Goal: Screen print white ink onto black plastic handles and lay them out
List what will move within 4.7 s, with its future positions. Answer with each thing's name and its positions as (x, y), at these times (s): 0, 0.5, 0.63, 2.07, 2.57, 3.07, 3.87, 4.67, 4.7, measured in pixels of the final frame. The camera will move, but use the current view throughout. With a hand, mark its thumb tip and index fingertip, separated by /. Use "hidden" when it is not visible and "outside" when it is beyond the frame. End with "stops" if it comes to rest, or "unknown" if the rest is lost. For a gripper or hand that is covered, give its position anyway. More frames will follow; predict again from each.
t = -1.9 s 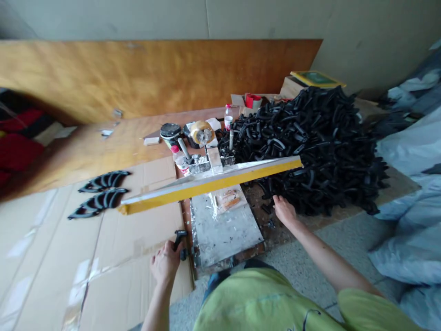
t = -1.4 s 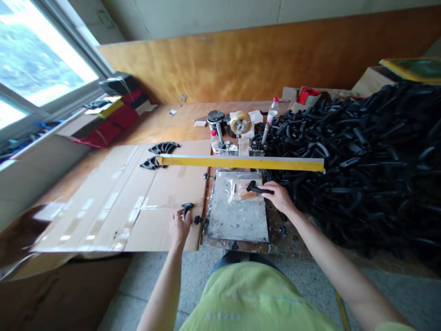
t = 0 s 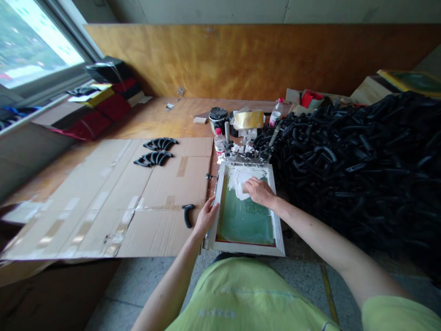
screen printing frame with yellow edge: (246, 210) (246, 210) (247, 210) (260, 167) (260, 167) (254, 199) (246, 210) (268, 166) (266, 172)
small wooden squeegee: (246, 187) (248, 193) (246, 173) (250, 151) (250, 151) (250, 151) (248, 184) (252, 150) (252, 150)
curved black plastic handle: hidden hidden hidden (289, 184) (251, 192) hidden hidden (252, 191) (253, 191)
left hand: (218, 204)/(216, 198) (218, 203)/(216, 197) (218, 203)/(214, 195) (180, 214)/(180, 224) (183, 203)/(181, 211) (204, 178)/(216, 181) (217, 201)/(216, 197) (205, 161)/(213, 158) (206, 163)/(214, 160)
right hand: (251, 188)/(248, 190) (249, 193)/(245, 193) (244, 180)/(240, 171) (281, 186)/(282, 184) (251, 196)/(254, 184) unknown

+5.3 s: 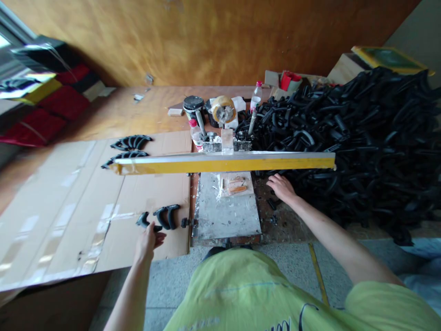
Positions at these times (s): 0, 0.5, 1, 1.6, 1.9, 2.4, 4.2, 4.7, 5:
screen printing frame with yellow edge: (226, 164) (226, 164) (229, 200) (228, 202) (228, 203) (227, 195) (225, 194) (226, 203) (226, 203)
small wooden squeegee: (227, 141) (227, 141) (227, 141) (228, 189) (226, 184) (224, 145) (224, 145) (225, 171) (230, 182)
curved black plastic handle: hidden (237, 182) hidden hidden hidden hidden (139, 236) stops
left hand: (161, 221)/(166, 227) (163, 190)/(167, 197) (179, 185)/(193, 185) (200, 201)/(198, 195) (199, 201)/(198, 194) (176, 178)/(188, 177) (170, 176)/(189, 177) (199, 201)/(199, 196) (198, 201)/(199, 195)
right hand: (268, 187)/(264, 189) (243, 186)/(238, 182) unknown

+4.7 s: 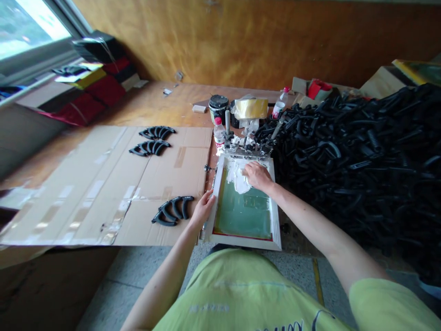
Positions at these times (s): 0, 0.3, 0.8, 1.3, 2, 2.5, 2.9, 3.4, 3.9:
screen printing frame with yellow edge: (244, 202) (244, 202) (245, 205) (268, 163) (268, 163) (268, 163) (261, 177) (244, 203) (244, 203)
small wooden squeegee: (245, 171) (249, 183) (247, 159) (250, 141) (250, 141) (250, 141) (250, 141) (246, 166) (245, 183)
curved black plastic handle: hidden hidden hidden (249, 184) (153, 230) stops
left hand: (216, 196)/(215, 191) (215, 196)/(215, 191) (209, 189)/(212, 185) (217, 169)/(224, 170) (162, 228)/(169, 232) (186, 185)/(187, 189) (196, 161)/(209, 156) (216, 200)/(212, 192) (215, 200)/(213, 193)
right hand: (249, 175)/(245, 176) (250, 185)/(249, 189) (249, 162)/(245, 150) (254, 189)/(253, 186) (293, 180)/(290, 176) (250, 188)/(248, 186) (263, 183)/(261, 177) (245, 170)/(244, 168) (250, 185)/(245, 187)

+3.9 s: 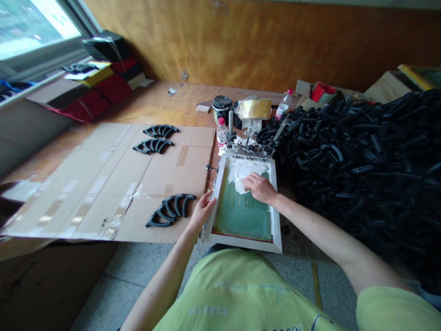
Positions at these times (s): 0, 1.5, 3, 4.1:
screen printing frame with yellow edge: (245, 203) (272, 148) stops
small wooden squeegee: (247, 183) hidden (254, 143) (254, 143)
curved black plastic handle: (185, 204) (177, 206) (164, 199) (158, 162)
curved black plastic handle: (176, 206) (168, 210) (152, 199) (150, 161)
curved black plastic handle: (169, 209) (169, 209) (143, 200) (143, 161)
curved black plastic handle: (163, 214) (163, 214) (132, 204) (137, 163)
curved black plastic handle: (156, 223) (156, 223) (119, 211) (131, 165)
curved black plastic handle: hidden (147, 241) (190, 201) (190, 201)
left hand: (216, 199)/(214, 192) (146, 235)/(163, 237) (169, 208)/(162, 206) unknown
right hand: (251, 186)/(246, 187) (182, 214)/(183, 209) (169, 209)/(170, 202) (282, 200)/(274, 195)

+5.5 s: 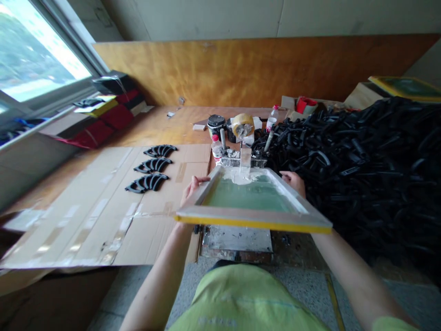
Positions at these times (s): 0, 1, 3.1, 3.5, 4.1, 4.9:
screen printing frame with yellow edge: (248, 198) (243, 215) (248, 173) (246, 210) (242, 215) (245, 208)
small wooden squeegee: (245, 156) (244, 198) (249, 157) (249, 157) (240, 195) (245, 157)
left hand: (196, 179)/(208, 182) (215, 207)/(214, 201) (192, 177)/(201, 179) (199, 189)/(210, 190) (215, 210)/(213, 203) (200, 189)/(208, 188)

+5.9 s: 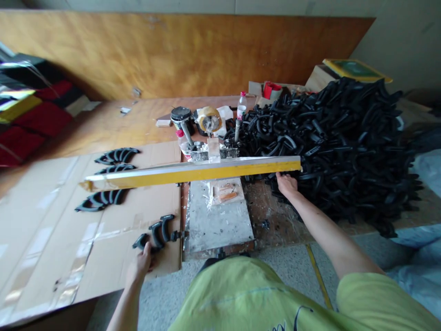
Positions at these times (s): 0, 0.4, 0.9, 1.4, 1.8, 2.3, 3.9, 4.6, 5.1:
screen printing frame with yellow edge: (203, 172) (203, 172) (215, 168) (218, 208) (220, 210) (220, 211) (203, 172) (225, 167) (223, 209)
small wooden squeegee: (214, 149) (214, 149) (214, 149) (214, 149) (211, 175) (214, 195) (217, 147) stops
curved black plastic handle: (171, 223) (140, 243) stops
curved black plastic handle: hidden (227, 187) (220, 192) hidden hidden hidden hidden (119, 260) (119, 260)
curved black plastic handle: hidden hidden hidden hidden hidden hidden (307, 161) (218, 192) hidden
right hand: (283, 181)/(277, 175) (232, 183)/(238, 184) (222, 193)/(226, 181) unknown

